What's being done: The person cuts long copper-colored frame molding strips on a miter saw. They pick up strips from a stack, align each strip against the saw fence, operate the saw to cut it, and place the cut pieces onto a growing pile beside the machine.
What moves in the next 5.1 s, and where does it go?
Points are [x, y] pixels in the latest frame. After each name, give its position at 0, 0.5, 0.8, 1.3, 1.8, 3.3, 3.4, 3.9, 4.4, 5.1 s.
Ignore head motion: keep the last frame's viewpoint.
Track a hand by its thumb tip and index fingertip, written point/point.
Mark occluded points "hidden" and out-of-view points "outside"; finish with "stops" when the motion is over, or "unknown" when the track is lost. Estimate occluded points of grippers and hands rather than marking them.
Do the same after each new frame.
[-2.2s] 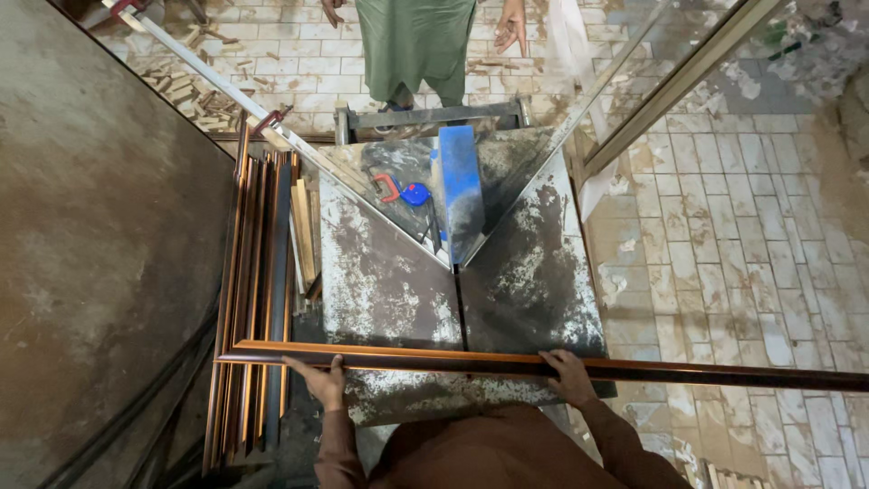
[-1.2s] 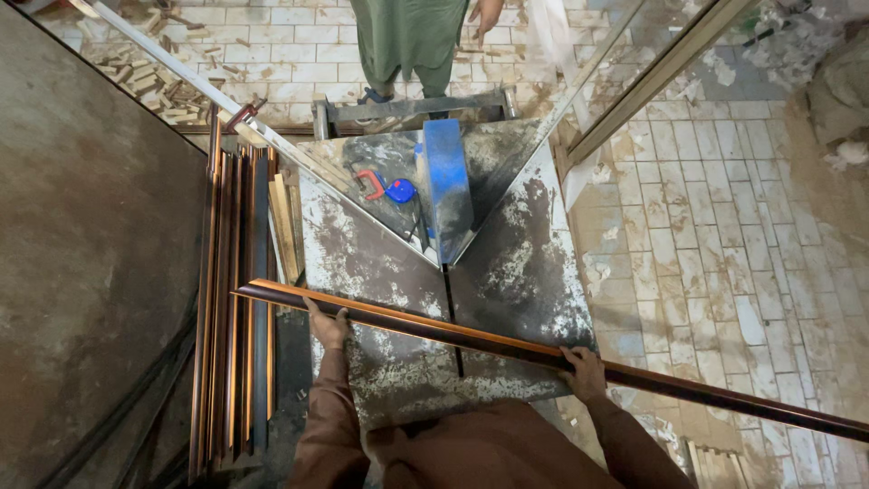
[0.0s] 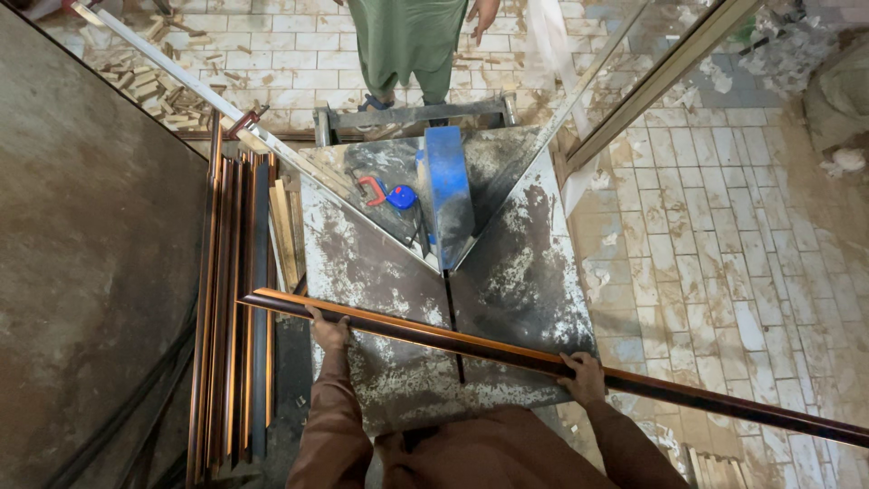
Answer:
long copper-colored molding strip: [543, 361] [547, 364] [547, 364] [547, 365] [547, 365] [541, 360] [541, 360] [525, 353] [522, 352] [539, 358]
left hand: [351, 311]/[298, 294] [351, 311]/[297, 293] [350, 310]/[297, 292] [350, 313]/[297, 295] [349, 313]/[297, 296] [350, 305]/[300, 290] [350, 301]/[310, 285] [248, 332]/[283, 312] [252, 340]/[297, 327] [340, 337]/[318, 329]

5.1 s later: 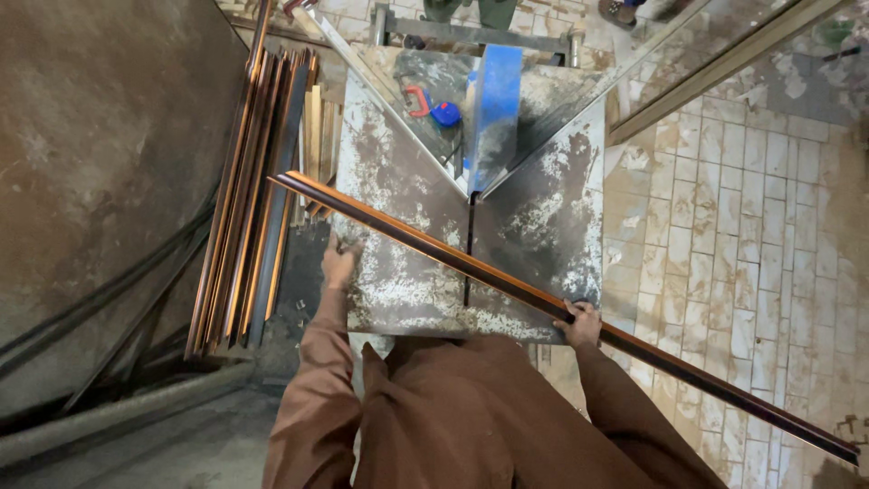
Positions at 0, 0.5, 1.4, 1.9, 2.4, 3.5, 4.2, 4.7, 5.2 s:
long copper-colored molding strip: [546, 303] [547, 304] [549, 305] [552, 308] [544, 311] [514, 279] [501, 263] [492, 253] [479, 240]
left hand: [360, 238]/[339, 228] [381, 268]/[346, 242] [383, 278]/[349, 247] [377, 236]/[343, 205] [388, 223]/[343, 196] [398, 176]/[357, 137] [408, 154]/[374, 111] [402, 146]/[368, 104] [389, 133]/[359, 91]
right hand: [548, 319]/[560, 289] [548, 320]/[561, 290] [549, 322]/[561, 292] [548, 322]/[560, 295] [542, 325]/[554, 298] [540, 322]/[553, 296] [529, 315]/[544, 291] [523, 311]/[536, 289] [510, 299]/[523, 276]

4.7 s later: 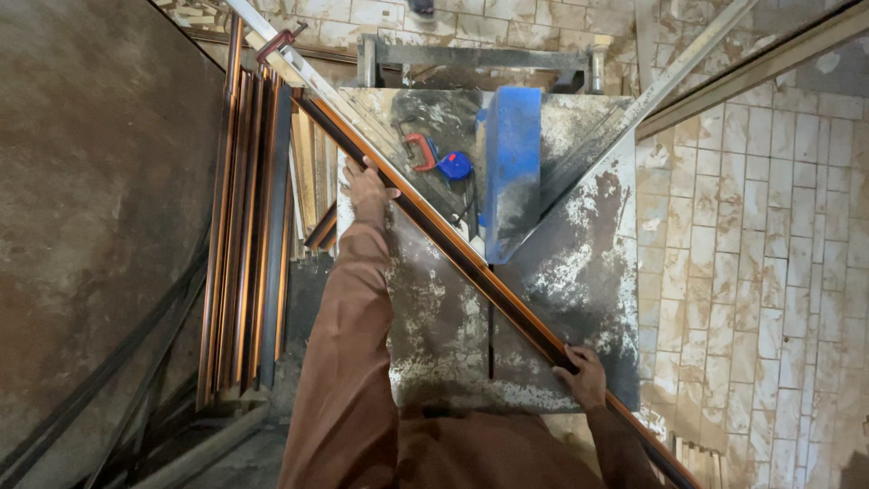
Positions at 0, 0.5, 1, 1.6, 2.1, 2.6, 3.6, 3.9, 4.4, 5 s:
long copper-colored molding strip: [513, 307] [498, 294] [501, 300] [510, 306] [516, 311] [515, 310] [513, 308] stops
left hand: [405, 193]/[363, 148] [390, 179]/[351, 134] [425, 212]/[393, 173] [443, 231]/[405, 192] [441, 229]/[403, 191] [442, 230]/[405, 192] [444, 231]/[406, 191] [444, 231]/[405, 190] [443, 232]/[406, 190] [439, 207]/[401, 183]
right hand: [550, 364]/[562, 338] [536, 352]/[547, 325] [530, 349]/[545, 327] [527, 345]/[542, 320] [525, 342]/[542, 322] [528, 339]/[545, 330] [526, 342]/[543, 321] [520, 342]/[546, 326] [527, 344]/[544, 326] [530, 336]/[547, 321]

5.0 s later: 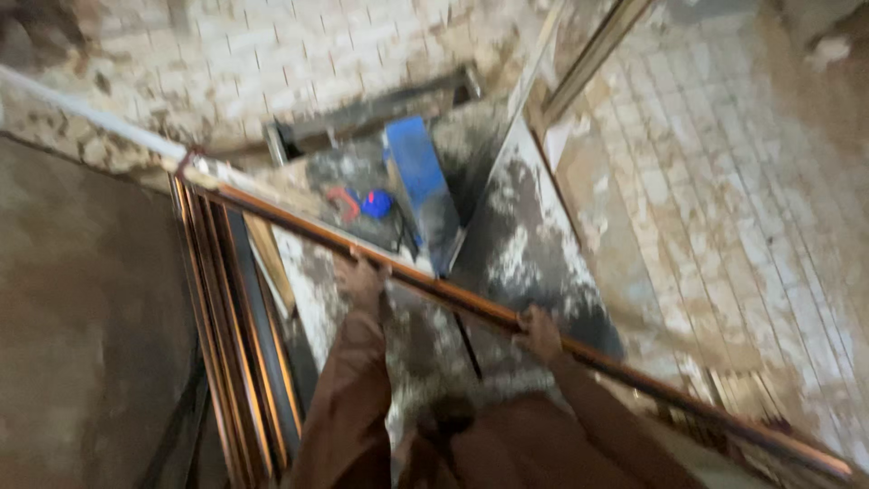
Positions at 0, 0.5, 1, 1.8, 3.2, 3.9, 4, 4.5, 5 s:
left hand: [376, 246]/[338, 237] [391, 256]/[380, 238] [400, 276]/[400, 265] [399, 276]/[398, 271] stops
right hand: [505, 330]/[515, 311] [503, 340]/[510, 313] [500, 335]/[508, 311] [504, 338]/[513, 315] [545, 356]/[550, 331] stops

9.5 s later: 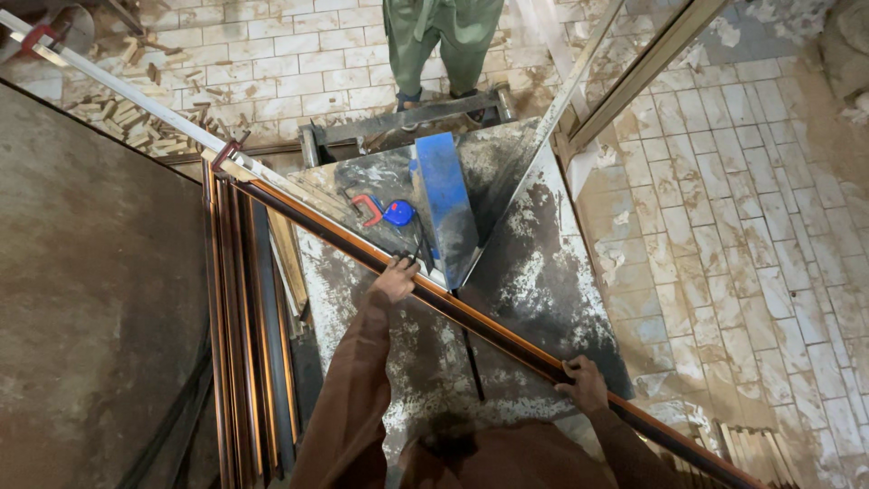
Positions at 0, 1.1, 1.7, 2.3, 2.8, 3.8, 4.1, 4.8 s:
long copper-colored molding strip: [483, 327] [482, 327] [483, 328] [476, 324] [486, 331] [484, 329] [619, 439] outside
short copper-colored molding piece: hidden hidden hidden hidden hidden hidden [372, 304] [443, 477]
left hand: [414, 286]/[412, 283] [412, 288]/[411, 285] [410, 286]/[411, 283] [414, 292]/[413, 284] [416, 289]/[417, 283] [418, 285]/[418, 280] [408, 344]/[421, 328] [473, 486]/[472, 449]
right hand: [550, 384]/[558, 356] [551, 386]/[560, 360] [552, 385]/[558, 356] [548, 384]/[555, 357] [554, 390]/[561, 365] [556, 389]/[563, 365] [592, 440]/[594, 405] outside/[668, 487]

